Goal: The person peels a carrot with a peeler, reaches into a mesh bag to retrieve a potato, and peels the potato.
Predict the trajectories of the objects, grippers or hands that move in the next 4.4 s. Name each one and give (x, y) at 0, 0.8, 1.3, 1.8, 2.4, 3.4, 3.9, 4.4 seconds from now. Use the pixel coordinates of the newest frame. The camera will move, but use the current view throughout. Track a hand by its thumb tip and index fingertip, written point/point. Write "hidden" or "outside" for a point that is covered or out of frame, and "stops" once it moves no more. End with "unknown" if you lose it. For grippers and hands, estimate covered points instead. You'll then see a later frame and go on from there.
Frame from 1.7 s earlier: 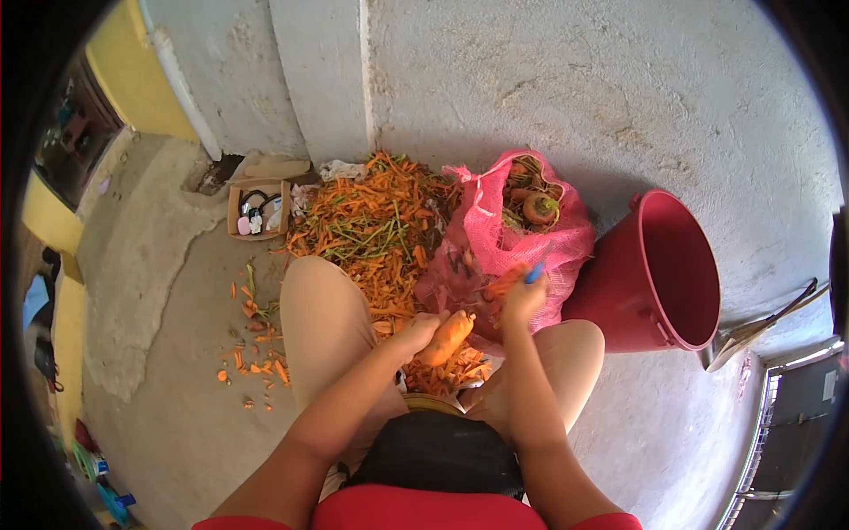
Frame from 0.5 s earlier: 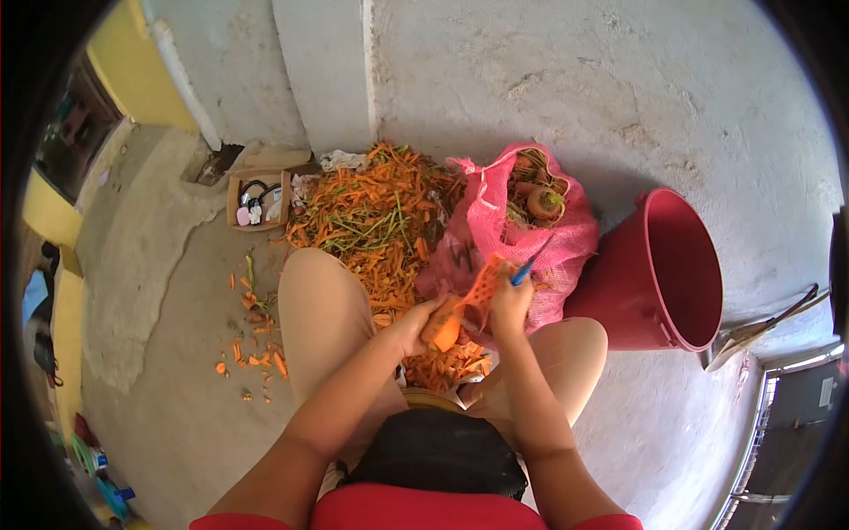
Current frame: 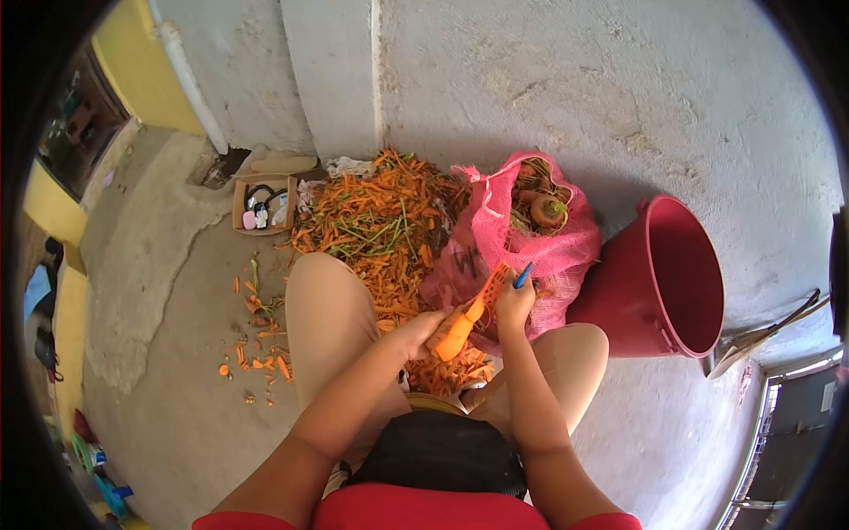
thick orange carrot: (451, 335) (444, 337) (445, 333) (447, 338) (447, 341) (444, 336) (448, 328) (455, 315)
orange plastic peeler: (488, 291) (460, 306) (518, 286) (532, 289) (513, 288) (470, 300) (514, 284) (495, 287)
blue-handled knife: (525, 273) (500, 288) (558, 275) (571, 274) (550, 273) (509, 287) (551, 277) (530, 282)
left hand: (450, 303)/(468, 326) (441, 301)/(460, 316) (451, 304)/(466, 322) (453, 308)/(466, 335) (452, 313)/(465, 334) (446, 302)/(462, 316) (454, 307)/(463, 316) (466, 332)/(459, 304)
right hand: (511, 269)/(508, 280) (474, 281)/(475, 282) (539, 266)/(538, 276) (549, 266)/(546, 274) (536, 268)/(535, 280) (490, 278)/(494, 278) (538, 266)/(536, 278) (518, 271)/(515, 275)

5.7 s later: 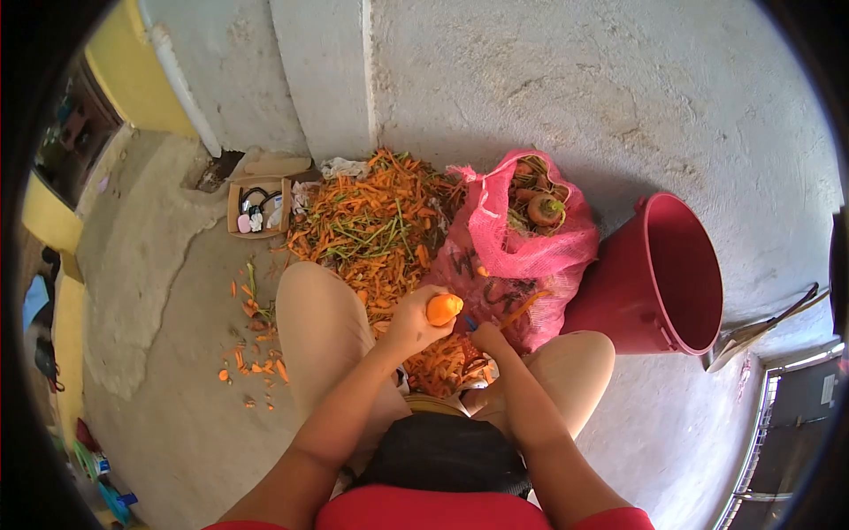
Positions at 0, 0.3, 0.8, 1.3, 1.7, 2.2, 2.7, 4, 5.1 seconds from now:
thick orange carrot: (443, 309) (429, 294) (444, 304) (428, 297) (422, 300) (430, 301) (429, 300) (432, 308) (434, 301)
orange plastic peeler: (470, 347) (463, 335) (476, 350) (471, 337) (467, 358) (468, 361) (469, 365) (481, 348) (467, 363)
blue-handled knife: (471, 322) (468, 303) (469, 320) (470, 302) (450, 325) (450, 328) (449, 326) (478, 312) (449, 328)
left hand: (452, 320)/(444, 299) (436, 308)/(422, 286) (457, 320)/(451, 297) (417, 277)/(436, 288) (414, 280)/(431, 286) (418, 283)/(437, 290) (413, 284)/(433, 289) (424, 287)/(443, 296) (421, 284)/(440, 290)
right hand: (466, 335)/(474, 335) (463, 311)/(469, 315) (472, 329)/(474, 327) (475, 315)/(478, 316) (468, 335)/(474, 331) (467, 337)/(474, 331) (473, 341)/(480, 336) (484, 324)/(485, 323) (467, 338)/(475, 338)

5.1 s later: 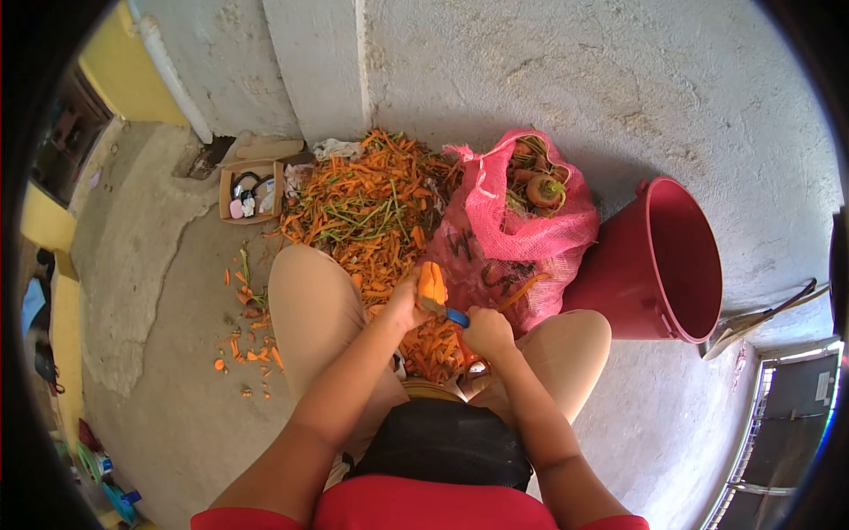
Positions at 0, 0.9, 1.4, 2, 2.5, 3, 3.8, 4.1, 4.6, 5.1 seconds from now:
orange plastic peeler: (466, 348) (463, 342) (482, 324) (467, 350) (469, 344) (473, 341) (468, 349) (466, 350) (473, 344) (467, 348)
blue-handled knife: (447, 313) (452, 308) (482, 289) (447, 311) (453, 305) (461, 302) (447, 307) (446, 309) (461, 305) (450, 308)
left hand: (417, 267)/(437, 274) (416, 265)/(434, 271) (419, 265)/(438, 274) (425, 268)/(444, 279) (422, 276)/(438, 284) (434, 275)/(448, 283) (426, 270)/(444, 278) (428, 272)/(445, 281) stops
right hand: (465, 323)/(473, 323) (470, 319)/(473, 319) (488, 301)/(489, 302) (468, 324)/(473, 321) (471, 315)/(475, 313) (470, 309)/(478, 307) (465, 321)/(468, 318) stops

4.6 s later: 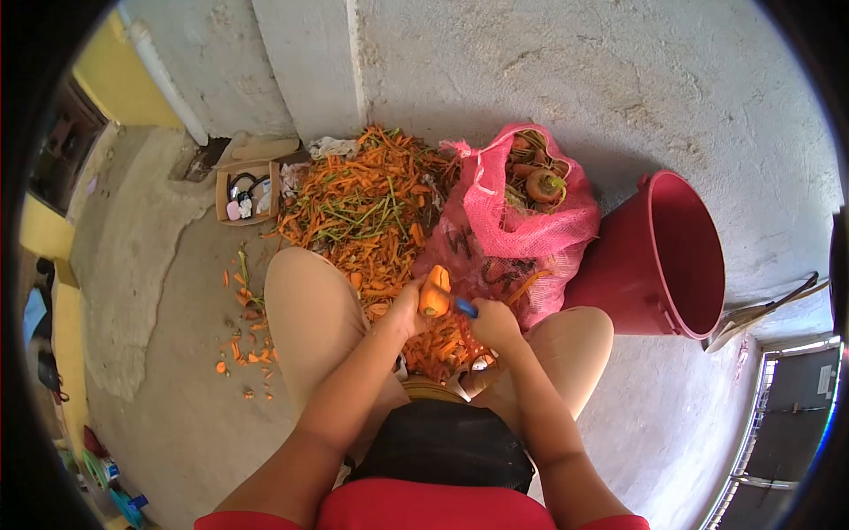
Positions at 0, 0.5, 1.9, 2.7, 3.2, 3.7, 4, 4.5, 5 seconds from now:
orange plastic peeler: (474, 344) (468, 349) (463, 346) (482, 328) (463, 350) (478, 333) (476, 326) (448, 338) (465, 309)
blue-handled knife: (460, 305) (449, 308) (446, 305) (490, 289) (444, 309) (478, 291) (478, 288) (459, 302) (504, 278)
left hand: (428, 273)/(447, 283) (430, 274)/(448, 284) (423, 267)/(444, 284) (432, 280)/(449, 297) (421, 276)/(441, 283) (440, 283)/(458, 300) (438, 272)/(449, 280) (458, 287)/(457, 272) (446, 298)/(435, 270)
right hand: (472, 315)/(476, 314) (469, 319)/(473, 319) (464, 319)/(468, 318) (491, 303)/(496, 305) (463, 322)/(465, 319) (483, 307)/(489, 309) (480, 303)/(485, 305) (444, 311)/(433, 314) (480, 280)/(475, 281)

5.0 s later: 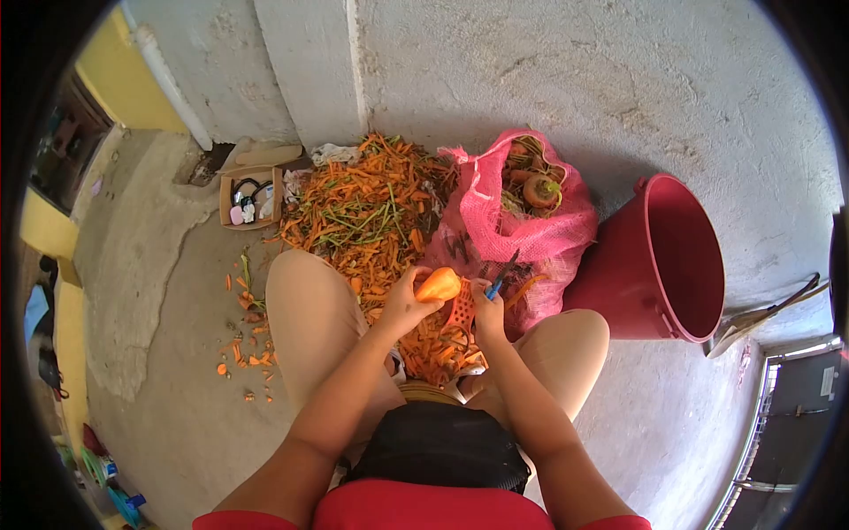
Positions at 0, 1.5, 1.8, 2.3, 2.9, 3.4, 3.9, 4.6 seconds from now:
thick orange carrot: (439, 285) (435, 292) (436, 298) (431, 295) (557, 267) hidden hidden hidden
orange plastic peeler: (460, 311) (463, 344) (466, 342) (470, 321) (571, 308) (580, 285) stops
blue-handled knife: (499, 281) (455, 305) (462, 306) (486, 277) (609, 278) (620, 267) (610, 269) (616, 264)
left hand: (441, 300)/(431, 273) (433, 311)/(428, 292) (440, 321)/(438, 299) (424, 312)/(423, 294) (449, 306)/(448, 264) (497, 239)/(500, 226) (521, 176)/(526, 171) (520, 177)/(508, 173)
right hand: (475, 283)/(471, 284) (462, 316)/(467, 318) (466, 316)/(466, 317) (465, 300)/(460, 305) (588, 287)/(576, 277) (596, 264)/(589, 264) stops

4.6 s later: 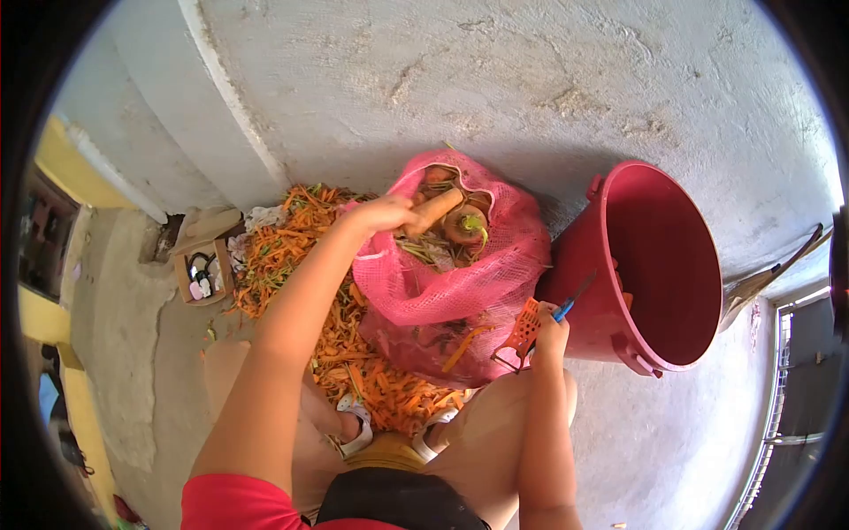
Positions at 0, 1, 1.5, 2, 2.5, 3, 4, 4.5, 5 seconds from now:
orange plastic peeler: (523, 330) (423, 404) (379, 435) (379, 418) (404, 393) (386, 408) (385, 423) (384, 410) (414, 401)
blue-handled knife: (569, 303) (440, 370) (358, 381) (373, 372) (406, 352) (379, 365) (368, 372) (384, 370) (406, 368)
slender unpeeled carrot: (432, 211) (326, 373) (317, 381) (324, 371) (325, 371) (332, 367) (331, 375) (329, 370) (323, 376)
left hand: (422, 224)/(415, 218) (333, 387)/(324, 364) (326, 393)/(304, 385) (334, 382)/(313, 372) (334, 385)/(313, 373) (335, 379)/(318, 367) (338, 387)/(317, 377) (334, 382)/(316, 370) (303, 356)/(326, 359)
right hand: (542, 304)/(535, 306) (428, 386)/(428, 386) (367, 404)/(374, 399) (378, 393)/(383, 391) (404, 371)/(410, 372) (384, 382)/(397, 379) (376, 388)/(383, 386) (380, 383)/(388, 380) (402, 376)/(409, 379)

